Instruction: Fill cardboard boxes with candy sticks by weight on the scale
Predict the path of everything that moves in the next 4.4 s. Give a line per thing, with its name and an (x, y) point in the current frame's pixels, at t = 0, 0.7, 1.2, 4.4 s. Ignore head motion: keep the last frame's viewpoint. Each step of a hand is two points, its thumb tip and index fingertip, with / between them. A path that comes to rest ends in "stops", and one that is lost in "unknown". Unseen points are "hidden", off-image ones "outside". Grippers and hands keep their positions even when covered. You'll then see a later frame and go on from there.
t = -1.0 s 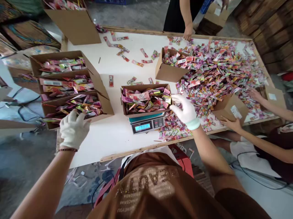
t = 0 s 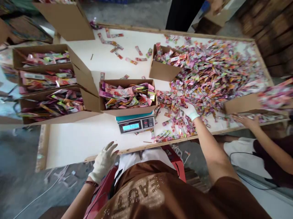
small bunch of candy sticks: (183, 106) (146, 79) (152, 95) hidden
left hand: (117, 150)/(117, 145) (116, 157)/(117, 151) (105, 119)/(106, 112) (115, 124)/(115, 120)
right hand: (176, 105)/(178, 106) (147, 84)/(152, 84) (154, 100)/(161, 99) unknown

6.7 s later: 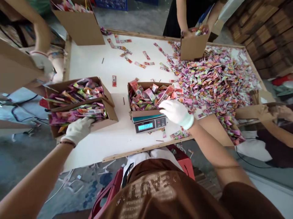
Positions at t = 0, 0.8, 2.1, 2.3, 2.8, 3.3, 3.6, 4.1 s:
cardboard box of candy sticks: (81, 117) (78, 99) stops
small bunch of candy sticks: hidden hidden (177, 97) (210, 92) hidden hidden hidden hidden
handful of candy sticks: hidden hidden hidden hidden hidden (149, 96) (147, 92) (217, 84)
left hand: (92, 123)/(93, 123) (113, 148)/(110, 144) (136, 153)/(135, 149) (138, 151)/(136, 146) (135, 156)/(135, 151) (137, 155)/(136, 151) (137, 155)/(136, 150) (136, 150)/(134, 145)
right hand: (160, 109)/(159, 108) (162, 103)/(155, 95) (184, 90)/(180, 91) (220, 87)/(214, 86) (152, 108)/(151, 96) (151, 101)/(148, 94) (151, 93)/(148, 94) (217, 89)/(213, 90)

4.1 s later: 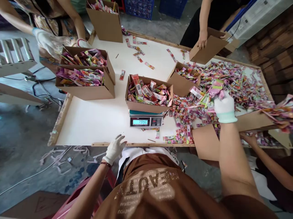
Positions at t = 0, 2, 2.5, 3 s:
cardboard box of candy sticks: (212, 142) (218, 141) (215, 142) (217, 133)
left hand: (125, 141)/(124, 137) (143, 80)/(145, 81) (167, 82)/(162, 81) (148, 111)/(149, 111)
right hand: (214, 95)/(211, 96) (209, 143)/(212, 144) (210, 143)/(213, 144) (217, 135)/(219, 138)

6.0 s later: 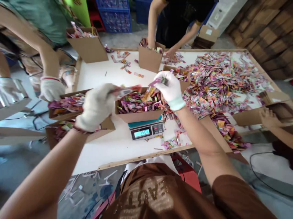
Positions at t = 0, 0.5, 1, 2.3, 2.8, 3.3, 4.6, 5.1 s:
cardboard box of candy sticks: (79, 130) (79, 130) (86, 127) hidden (81, 84) stops
cardboard box of candy sticks: (139, 105) (139, 105) (139, 105) (139, 105) (139, 105) (138, 103) hidden (82, 104)
cardboard box of candy sticks: (223, 136) (223, 136) (223, 136) (223, 136) (210, 134) (212, 133) (144, 102) (143, 102)
right hand: (154, 84)/(154, 82) (164, 103)/(160, 92) (163, 142)/(164, 137) (179, 97)/(183, 101) (187, 115)/(186, 115) (192, 113)/(199, 105) (149, 111)/(148, 111) unknown

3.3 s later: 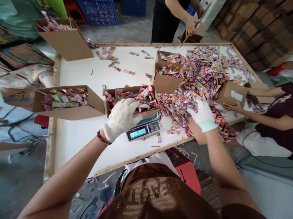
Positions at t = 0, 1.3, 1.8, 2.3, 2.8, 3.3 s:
cardboard box of candy sticks: (132, 103) hidden (66, 110) stops
cardboard box of candy sticks: (207, 127) (138, 102) stops
small bunch of candy sticks: hidden hidden hidden (172, 102) (133, 94) hidden
right hand: (188, 109)/(194, 100) (144, 111)/(143, 111) unknown

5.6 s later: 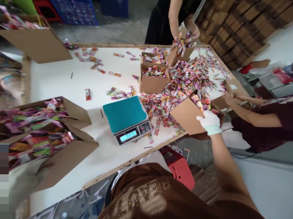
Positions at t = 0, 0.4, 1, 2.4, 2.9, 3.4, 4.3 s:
cardboard box of candy sticks: (48, 153) (36, 136) (33, 131) stops
cardboard box of candy sticks: (192, 113) (133, 104) (122, 107) (126, 104) stops
left hand: (81, 154)/(87, 137) (46, 146)/(46, 145) (67, 156)/(60, 151) (115, 171)/(114, 164) (118, 162)/(118, 157) (106, 162)/(105, 157) unknown
right hand: (195, 116)/(198, 116) (139, 114)/(141, 113) (135, 111)/(134, 89) unknown

